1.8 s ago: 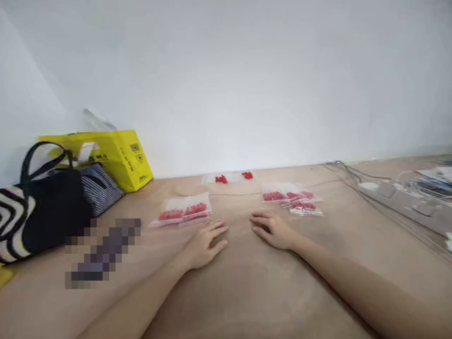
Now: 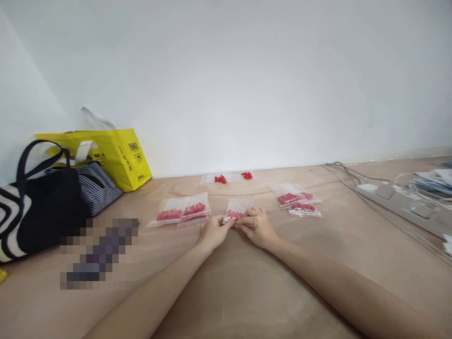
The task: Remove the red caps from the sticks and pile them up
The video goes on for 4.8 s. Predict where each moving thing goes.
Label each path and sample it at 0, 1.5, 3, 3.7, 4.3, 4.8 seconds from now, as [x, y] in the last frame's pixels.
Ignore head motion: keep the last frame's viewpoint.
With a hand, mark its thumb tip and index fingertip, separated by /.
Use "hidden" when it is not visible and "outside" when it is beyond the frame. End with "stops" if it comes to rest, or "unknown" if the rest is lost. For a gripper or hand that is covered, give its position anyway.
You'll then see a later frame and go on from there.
clear zip bag: [236, 211] [237, 211] [239, 225] [235, 226] stops
left hand: [235, 218]/[234, 224] [231, 225]/[236, 229] [230, 239]/[235, 229] [227, 237]/[232, 233] [227, 236]/[231, 230] [226, 237]/[229, 227]
right hand: [236, 225]/[235, 226] [239, 222]/[240, 228] [256, 221]/[249, 224] [246, 232]/[240, 227] [242, 238]/[242, 229] [254, 227]/[250, 223]

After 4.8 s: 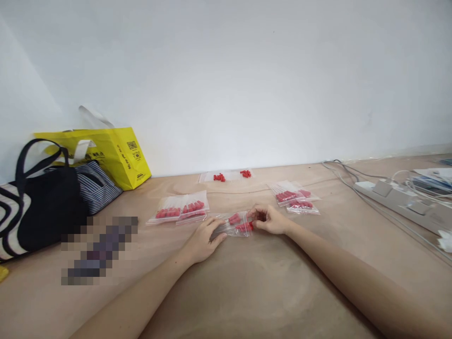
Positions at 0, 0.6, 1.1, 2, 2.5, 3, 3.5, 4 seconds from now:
bunch of red-capped sticks: [242, 227] [253, 224] [275, 203] [259, 209] stops
bunch of red-capped sticks: hidden [229, 220] [224, 218] [227, 218] [228, 222] [233, 226] [244, 221] [281, 198]
left hand: [225, 234]/[228, 225] [221, 233]/[224, 224] [216, 232]/[218, 224] [219, 237]/[224, 224] stops
right hand: [252, 225]/[249, 221] [256, 231]/[245, 224] [278, 209]/[271, 203] [251, 220]/[250, 221] [235, 229]/[236, 224] [234, 230]/[237, 226] [246, 225]/[244, 224] [280, 199]/[279, 197]

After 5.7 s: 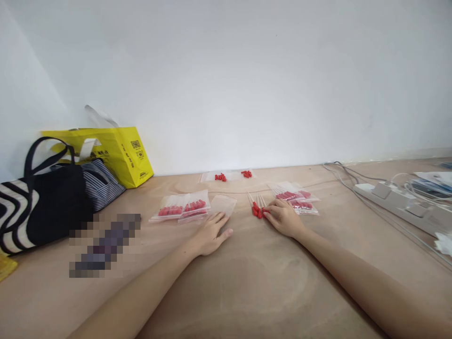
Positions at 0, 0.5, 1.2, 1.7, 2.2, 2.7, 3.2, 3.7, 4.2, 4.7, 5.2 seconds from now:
clear zip bag: [222, 208] [207, 198] stops
clear zip bag: [284, 191] [284, 191] [282, 193] [232, 219] [231, 234] [224, 239] [225, 236] [225, 238] [228, 236] stops
left hand: [232, 231]/[230, 216] [223, 211]/[215, 202] [223, 239]/[228, 228] [225, 248]/[222, 211] [230, 245]/[233, 221] [243, 253]/[237, 225] [244, 251]/[243, 225] [246, 224]/[242, 221] [243, 217]/[246, 215] [244, 233]/[249, 233] [243, 229]/[244, 234]
right hand: [266, 214]/[263, 212] [266, 212]/[264, 212] [295, 194]/[295, 197] [255, 209]/[257, 215] [245, 221]/[249, 225] [254, 235]/[252, 234] [252, 240]/[243, 235] [252, 236]/[248, 236] [246, 237]/[248, 244] [243, 237]/[250, 244] [246, 233]/[249, 244]

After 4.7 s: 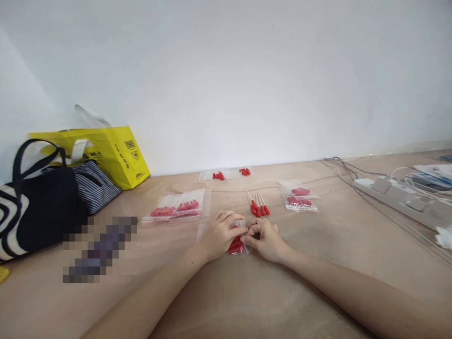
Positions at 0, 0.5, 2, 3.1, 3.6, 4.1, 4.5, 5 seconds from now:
left hand: [242, 233]/[248, 232] [242, 229]/[242, 234] [235, 228]/[239, 231] [229, 247]/[236, 229] [229, 246]/[235, 230] [231, 246]/[236, 226] stops

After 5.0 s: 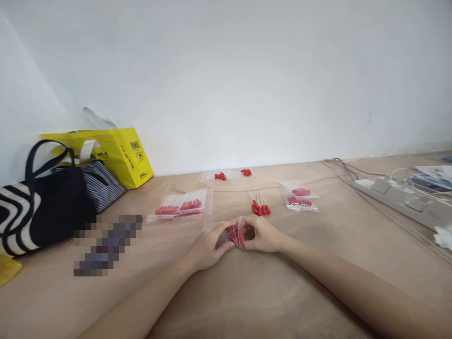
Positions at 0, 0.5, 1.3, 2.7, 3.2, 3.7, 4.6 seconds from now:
bunch of red-capped sticks: hidden [241, 230] [251, 221] [274, 200] [270, 203] stops
left hand: [233, 243]/[238, 225] [232, 243]/[237, 225] [228, 238]/[235, 224] [223, 239]/[229, 225] stops
right hand: [241, 246]/[240, 238] [243, 243]/[243, 232] [249, 220]/[252, 216] [271, 201]/[271, 201] [262, 205]/[264, 201] [277, 197]/[275, 198] [273, 200]/[274, 203]

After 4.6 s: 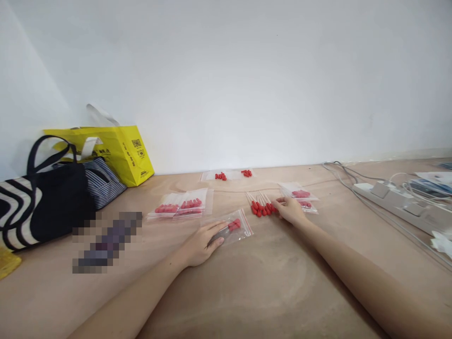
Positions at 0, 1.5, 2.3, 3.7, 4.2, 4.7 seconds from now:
clear zip bag: [231, 227] [232, 232] hidden [234, 216] [290, 196] hidden
bunch of red-capped sticks: [234, 225] [248, 229] [273, 194] hidden [247, 207] [247, 207]
right hand: [273, 201]/[274, 204] [243, 236]/[246, 232] [269, 197]/[267, 194] [243, 205]/[248, 212] [288, 185]/[287, 194] [305, 195]/[312, 199]

